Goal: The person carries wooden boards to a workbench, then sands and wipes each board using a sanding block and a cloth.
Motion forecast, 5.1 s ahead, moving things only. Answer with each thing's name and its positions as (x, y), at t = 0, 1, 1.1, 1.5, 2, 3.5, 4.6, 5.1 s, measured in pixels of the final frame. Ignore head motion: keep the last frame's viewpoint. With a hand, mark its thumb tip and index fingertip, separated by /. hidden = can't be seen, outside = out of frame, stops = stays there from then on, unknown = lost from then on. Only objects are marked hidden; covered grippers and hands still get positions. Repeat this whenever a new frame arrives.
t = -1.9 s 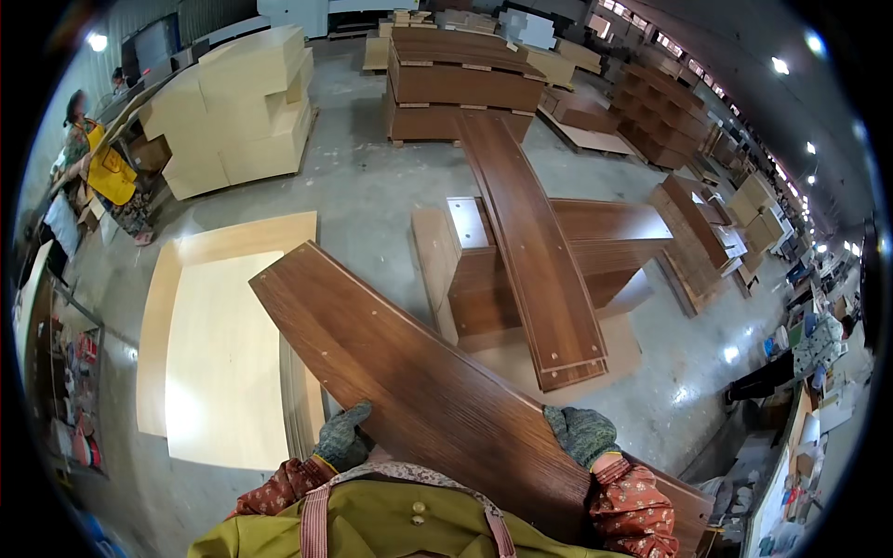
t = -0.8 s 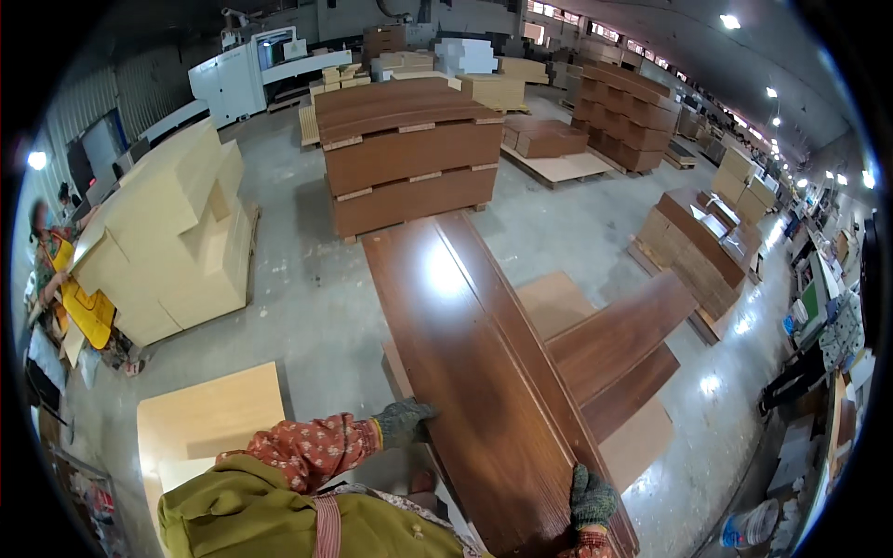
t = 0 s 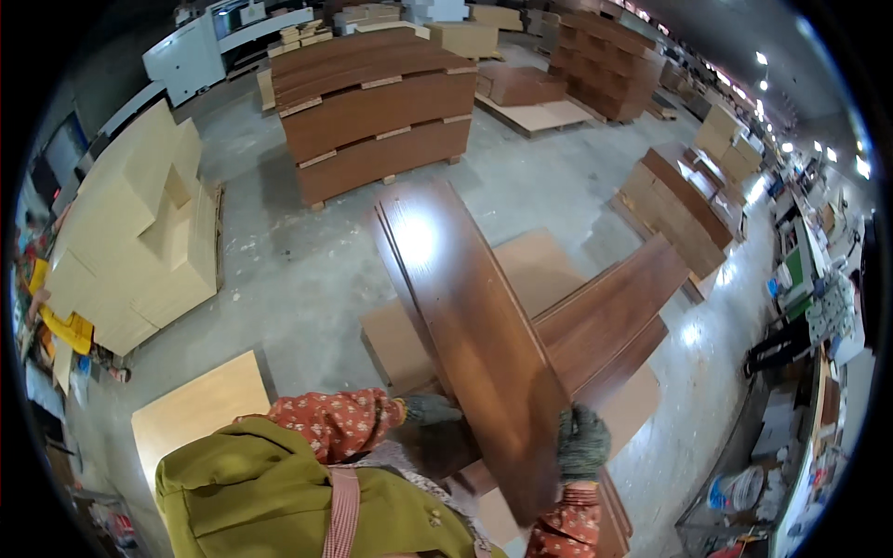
long brown wooden board: (481, 349) (519, 471) stops
left hand: (451, 423)/(452, 416) (407, 487)/(417, 487) (418, 503)/(430, 507) outside outside unknown
right hand: (567, 415)/(576, 409) outside outside unknown

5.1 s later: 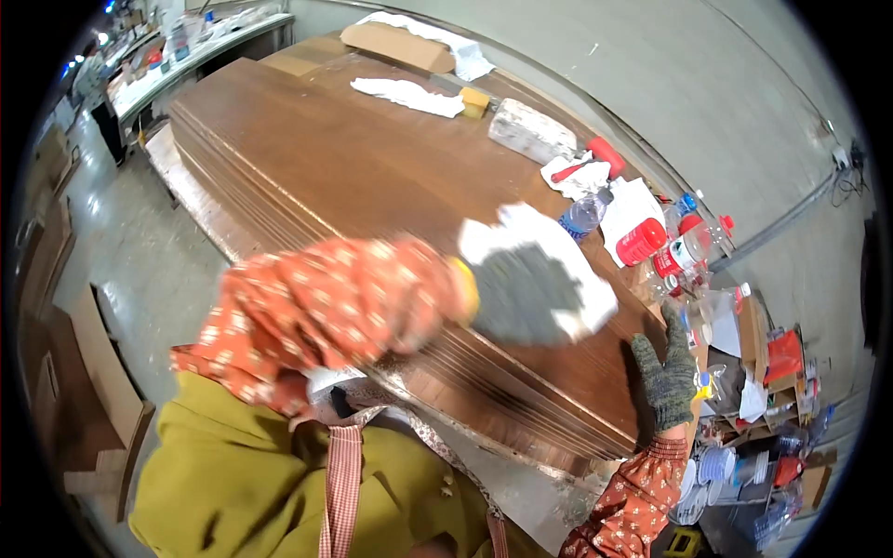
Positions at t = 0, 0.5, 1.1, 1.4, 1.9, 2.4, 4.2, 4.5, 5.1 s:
long brown wooden board: (405, 202) (405, 202) (405, 202) (405, 202) (405, 202) (405, 202) (405, 202) (405, 202) (453, 263)
white wiping cloth: (544, 251) (517, 267) (332, 102) (222, 69) (252, 131) (185, 74) (184, 95) (218, 81) (267, 72)
left hand: (528, 302)/(554, 285) (514, 319)/(539, 281) (346, 133)/(366, 117) (248, 77)/(250, 69) (256, 142)/(264, 136) (187, 84)/(189, 70) (185, 106)/(185, 93) (217, 115)/(232, 96) (300, 88)/(301, 75)
right hand: (632, 342)/(661, 307) (581, 257)/(585, 242) (467, 179)/(480, 173) (425, 154)/(439, 148) (384, 136)/(401, 131) (281, 111)/(300, 89) (259, 86)/(265, 86) (307, 98)/(322, 97) (568, 431)/(587, 429)

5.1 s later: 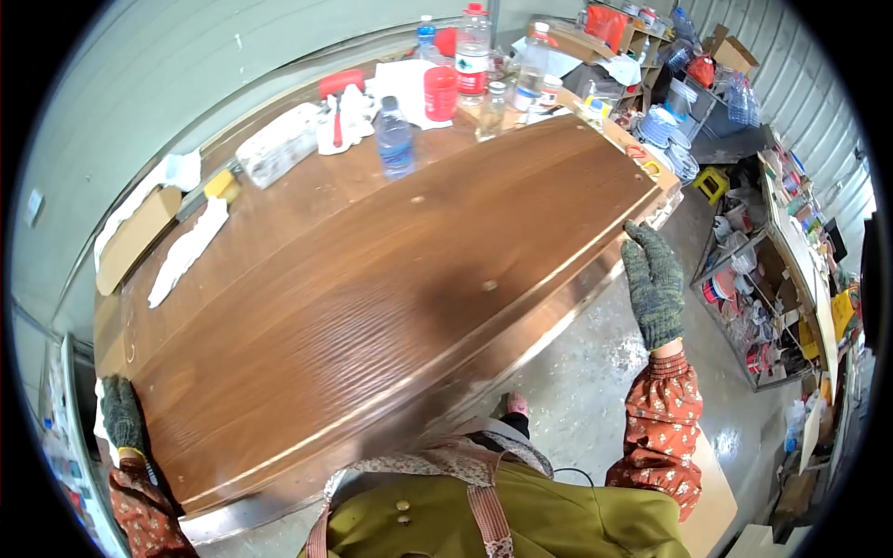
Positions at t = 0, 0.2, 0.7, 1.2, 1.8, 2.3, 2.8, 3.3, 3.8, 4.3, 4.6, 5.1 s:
long brown wooden board: (384, 300) (380, 269) (284, 355) (330, 299) (421, 259) (520, 222) stops
white wiping cloth: (102, 416) (109, 415) (98, 442) (71, 388) (248, 264) (599, 157) (437, 192) (442, 192) (612, 154) (559, 172) (366, 283) (361, 284)
tan sanding block: hidden hidden hidden hidden hidden (573, 178) (557, 183) (560, 122) (586, 131) (655, 172) (649, 152) (637, 157)
left hand: (127, 387)/(114, 378) (144, 371)/(137, 362) (159, 349)/(124, 318) (76, 380)/(64, 371) (252, 312)/(229, 293) (598, 222)/(588, 167) (440, 248)/(408, 217) (438, 238)/(399, 217) (576, 207)/(572, 175) (522, 219)/(508, 185) (382, 318)/(346, 300) (376, 318)/(341, 298)
right hand: (629, 248)/(632, 228) (620, 221)/(620, 206) (650, 180)/(652, 165) (612, 179)/(618, 167) (621, 184)/(613, 173) (611, 196)/(608, 184) (555, 196)/(541, 175) (554, 129)/(544, 100) (574, 142)/(559, 111) (640, 185)/(635, 169) (648, 159)/(615, 126) (641, 150)/(607, 149)

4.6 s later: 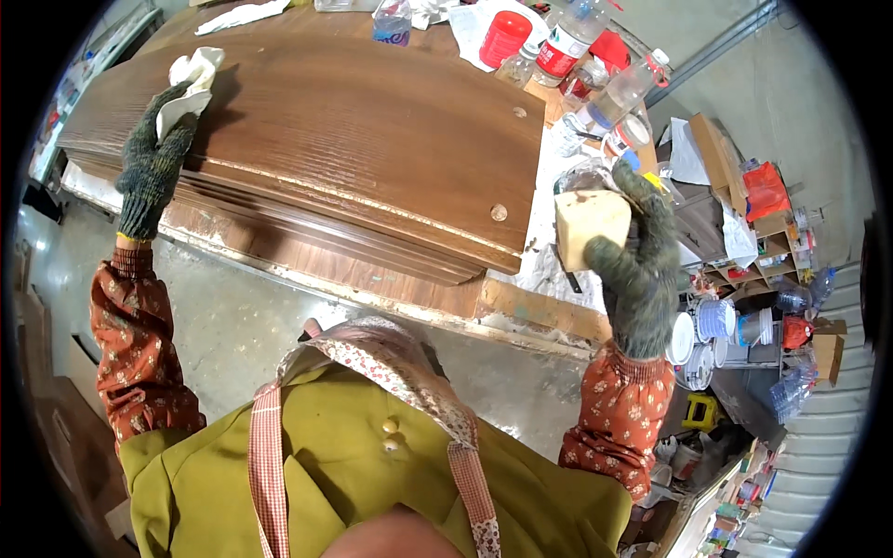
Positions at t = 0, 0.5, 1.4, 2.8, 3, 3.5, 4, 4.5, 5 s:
white wiping cloth: (191, 84) (188, 82) (186, 84) (115, 202) (127, 264) (159, 320) (146, 289) (142, 248) (125, 223)
tan sanding block: (590, 227) (583, 230) (524, 235) (280, 98) (240, 66) (178, 59) (136, 57) (127, 74) (185, 75)
left hand: (188, 117)/(186, 88) (187, 114)/(185, 85) (184, 113)/(182, 86) (119, 220)/(110, 213) (133, 274)/(125, 272) (160, 320)/(157, 323) (152, 289)/(146, 291) (147, 257)/(145, 251) (125, 234)/(128, 228)
right hand: (593, 247)/(614, 175) (613, 239)/(588, 203) (533, 266)/(548, 216) (318, 127)/(296, 96) (268, 82)/(246, 62) (186, 65)/(179, 53) (140, 64)/(132, 55) (136, 76)/(129, 64) (224, 92)/(220, 50)

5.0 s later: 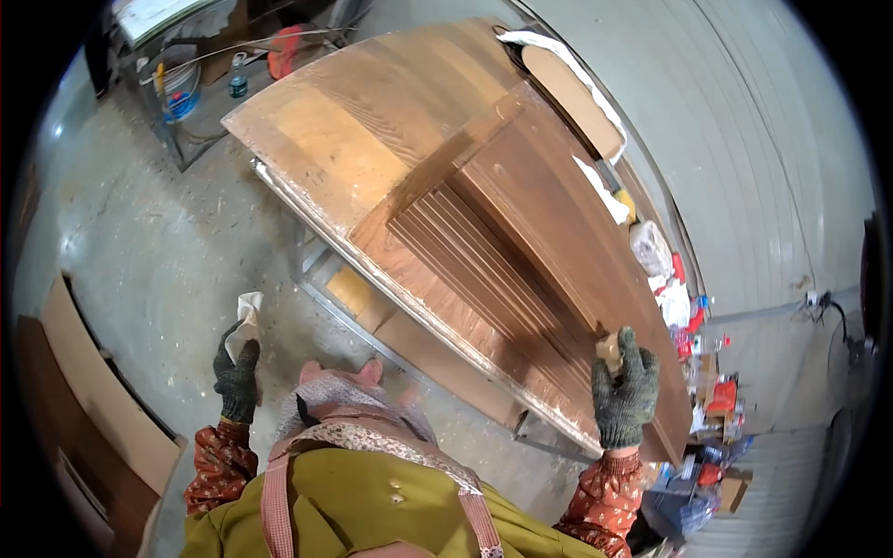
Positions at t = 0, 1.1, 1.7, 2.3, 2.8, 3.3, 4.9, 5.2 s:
white wiping cloth: (246, 321) (650, 383) (375, 92) (458, 135) (553, 210) (602, 269) (405, 74) (571, 142)
tan sanding block: (610, 350) (693, 420) (689, 391) (692, 397) (680, 350) (680, 355) (613, 306) (665, 393)
left hand: (252, 343)/(246, 325) (622, 423)/(646, 393) (367, 138)/(381, 111) (421, 181)/(455, 152) (537, 246)/(555, 221) (577, 309)/(592, 294) (380, 102)/(382, 63) (536, 181)/(544, 144)
right hand: (600, 357)/(622, 322) (691, 419)/(700, 418) (691, 393)/(693, 388) (695, 397)/(698, 393) (681, 357)/(693, 348) (677, 357)/(691, 349) (610, 328)/(605, 304) (659, 400)/(661, 383)

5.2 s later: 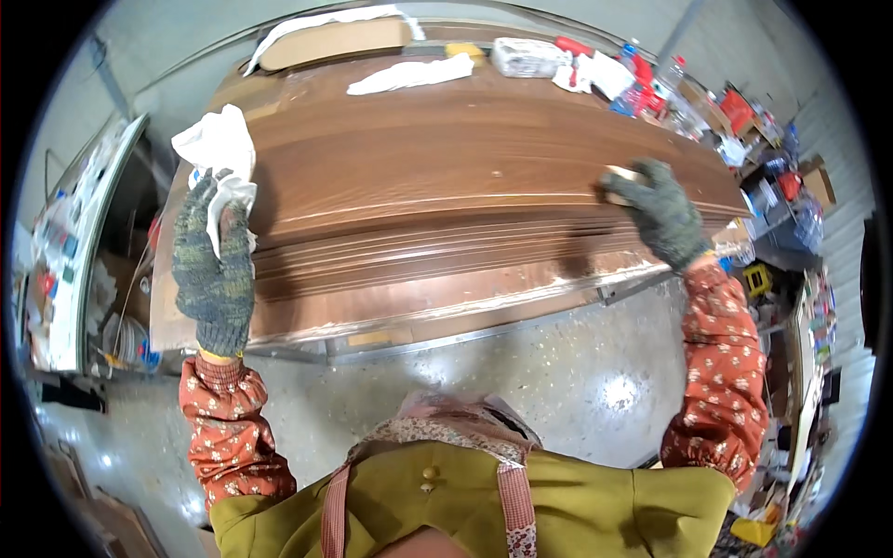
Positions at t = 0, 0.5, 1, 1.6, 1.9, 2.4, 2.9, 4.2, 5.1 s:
white wiping cloth: (219, 156) (295, 138) (284, 140) (266, 149) (234, 159) (671, 166) (391, 290) (263, 328) (639, 134)
tan sanding block: (621, 183) (678, 168) (637, 180) (639, 200) (714, 173) (739, 165) (733, 172) (656, 175) (745, 187)
left hand: (228, 209)/(211, 181) (312, 178)/(297, 148) (282, 186)/(265, 162) (259, 197)/(242, 173) (234, 206)/(212, 184) (684, 206)/(685, 189) (432, 283)/(395, 292) (337, 349)/(282, 349) (643, 170)/(639, 141)
right hand: (624, 195)/(602, 179) (687, 190)/(672, 171) (639, 209)/(636, 177) (639, 226)/(640, 192) (709, 178)/(717, 160) (750, 169)/(737, 147) (736, 184)/(730, 152) (668, 188)/(656, 177) (745, 199)/(741, 177)

